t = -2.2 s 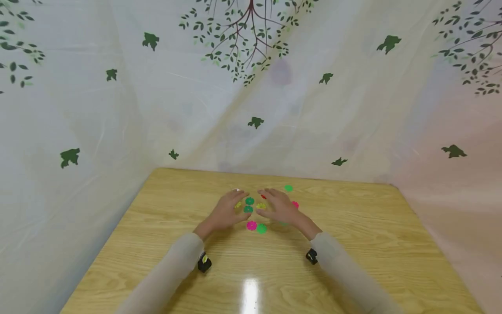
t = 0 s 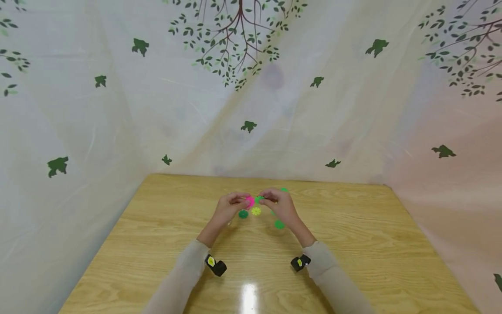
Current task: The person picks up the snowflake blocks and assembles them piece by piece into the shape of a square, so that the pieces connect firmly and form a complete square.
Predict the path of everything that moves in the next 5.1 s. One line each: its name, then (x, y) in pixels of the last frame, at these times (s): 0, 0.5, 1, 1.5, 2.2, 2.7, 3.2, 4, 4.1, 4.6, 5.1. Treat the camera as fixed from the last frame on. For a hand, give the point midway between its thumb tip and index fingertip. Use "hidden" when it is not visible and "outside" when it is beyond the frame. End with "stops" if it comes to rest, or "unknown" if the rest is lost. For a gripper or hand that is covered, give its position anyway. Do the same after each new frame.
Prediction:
pink snowflake block: (250, 201) (253, 193) (254, 197) (251, 196) (235, 191) (241, 191) (242, 191) (245, 192) stops
light green snowflake block: (258, 200) (261, 191) (261, 194) (258, 195) (243, 189) (248, 191) (249, 191) (252, 193) (252, 193) (252, 195) (251, 198)
yellow snowflake block: (256, 212) (256, 212) (256, 212) (256, 212) (256, 212) (256, 211) (259, 199) (258, 190) stops
left hand: (251, 199) (254, 191) (255, 195) (253, 195) (237, 189) (243, 188) (246, 188) (250, 191) stops
right hand: (259, 198) (263, 190) (264, 193) (259, 194) (255, 206) (256, 212) (258, 197) (260, 187) stops

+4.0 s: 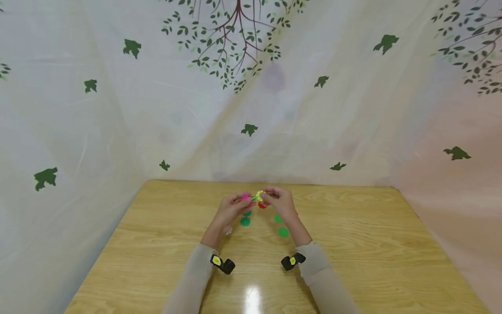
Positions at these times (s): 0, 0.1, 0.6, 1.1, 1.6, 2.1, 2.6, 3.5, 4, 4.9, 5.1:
pink snowflake block: (246, 198) (246, 198) (246, 199) (246, 201) (249, 214) (242, 213) stops
light green snowflake block: (254, 199) (254, 199) (253, 201) (253, 204) (253, 207) (246, 206) stops
yellow snowflake block: (260, 196) (259, 196) (258, 195) (259, 197) (256, 200) (250, 199) (250, 201) stops
light green snowflake block: (278, 219) (278, 219) (278, 219) (278, 219) (278, 219) (278, 219) (278, 218) (266, 201) (259, 197) stops
right hand: (262, 192) (262, 192) (261, 191) (261, 193) (259, 194) (272, 207) (278, 218) (267, 200) (261, 196) stops

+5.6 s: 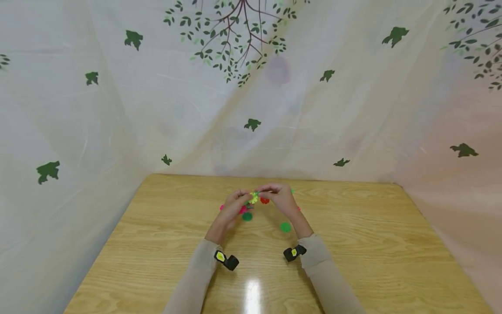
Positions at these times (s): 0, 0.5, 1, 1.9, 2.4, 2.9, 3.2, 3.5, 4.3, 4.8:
right hand: (258, 191) (263, 188) (266, 196) (265, 203) (266, 200) (269, 197) (267, 193) stops

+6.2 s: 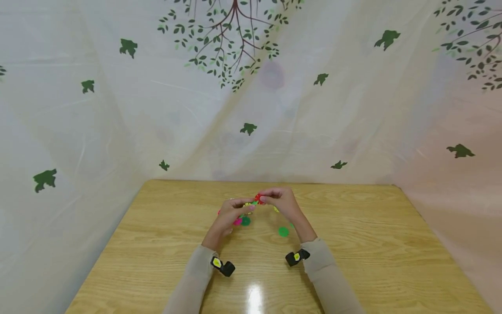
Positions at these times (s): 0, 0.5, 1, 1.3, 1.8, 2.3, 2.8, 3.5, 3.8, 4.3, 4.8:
pink snowflake block: (238, 222) (237, 225) (230, 219) (232, 219) (233, 219) (236, 221) (236, 223) (243, 228) (245, 229) (246, 231) (247, 233)
light green snowflake block: hidden (241, 219) (232, 212) (232, 212) (234, 212) (236, 213) (236, 215) (244, 220) (245, 221) stops
yellow snowflake block: (248, 208) (247, 214) (235, 205) (234, 205) (235, 205) (236, 205) (236, 207) (244, 211) (245, 212) stops
light green snowflake block: (254, 203) (246, 200) (237, 197) hidden hidden hidden hidden (244, 204) (246, 204) stops
red snowflake block: (259, 199) (255, 198) (238, 189) (236, 188) (237, 189) (237, 190) (237, 191) (244, 196) stops
dark green snowflake block: (246, 222) (246, 222) (246, 222) (246, 222) (245, 223) (247, 226) (253, 221) (255, 196) stops
left hand: (255, 204) (253, 201) (239, 192) (237, 192) (237, 192) (238, 192) (239, 192) (247, 195) (248, 195) stops
right hand: (260, 196) (257, 197) (247, 207) (245, 217) (246, 223) (248, 227) (255, 218) (259, 196) (259, 196) (257, 199) (258, 201)

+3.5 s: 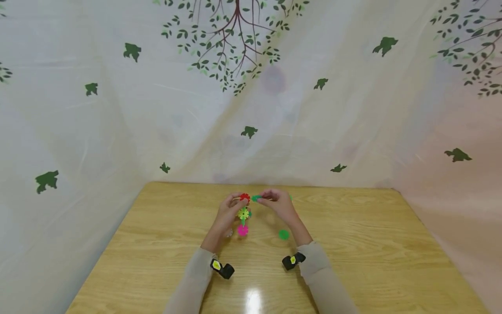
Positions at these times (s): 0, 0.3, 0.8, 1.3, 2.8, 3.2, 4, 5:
light green snowflake block: (284, 235) (284, 235) (284, 235) (284, 235) (284, 235) (284, 235) (282, 234) (259, 197)
right hand: (259, 198) (259, 198) (257, 201) (259, 203) (256, 203) (270, 213) (283, 235) (261, 194)

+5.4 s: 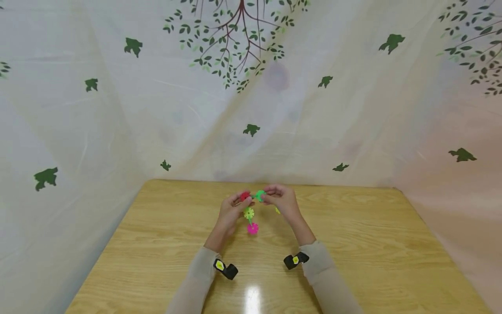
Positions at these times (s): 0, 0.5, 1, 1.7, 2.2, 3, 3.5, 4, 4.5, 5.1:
pink snowflake block: (253, 229) (254, 231) (257, 231) (251, 229) (249, 232) (246, 234) (243, 232) (239, 229) (239, 229) (243, 233)
light green snowflake block: (251, 222) (252, 224) (254, 224) (250, 221) (249, 223) (244, 226) (241, 224) (237, 222) (237, 221) (242, 225)
yellow snowflake block: (249, 214) (250, 216) (252, 216) (249, 212) (247, 215) (245, 219) (241, 217) (236, 215) (236, 214) (242, 218)
red snowflake block: (246, 196) (246, 199) (247, 199) (247, 196) (244, 198) (241, 201) (237, 199) (232, 197) (232, 197) (237, 201)
dark green snowflake block: (253, 196) (253, 198) (254, 199) (254, 196) (252, 197) (248, 199) (244, 197) (239, 195) (240, 196) (245, 200)
light green snowflake block: (260, 195) (260, 198) (261, 198) (260, 196) (258, 197) (256, 199) (251, 196) (247, 193) (246, 194) (252, 198)
pink snowflake block: hidden hidden hidden hidden hidden hidden (295, 215) (295, 215) (293, 214) (277, 204)
right hand: (263, 194) (263, 195) (263, 196) (263, 193) (262, 195) (256, 195) (273, 196) (295, 209) (294, 214) (278, 203)

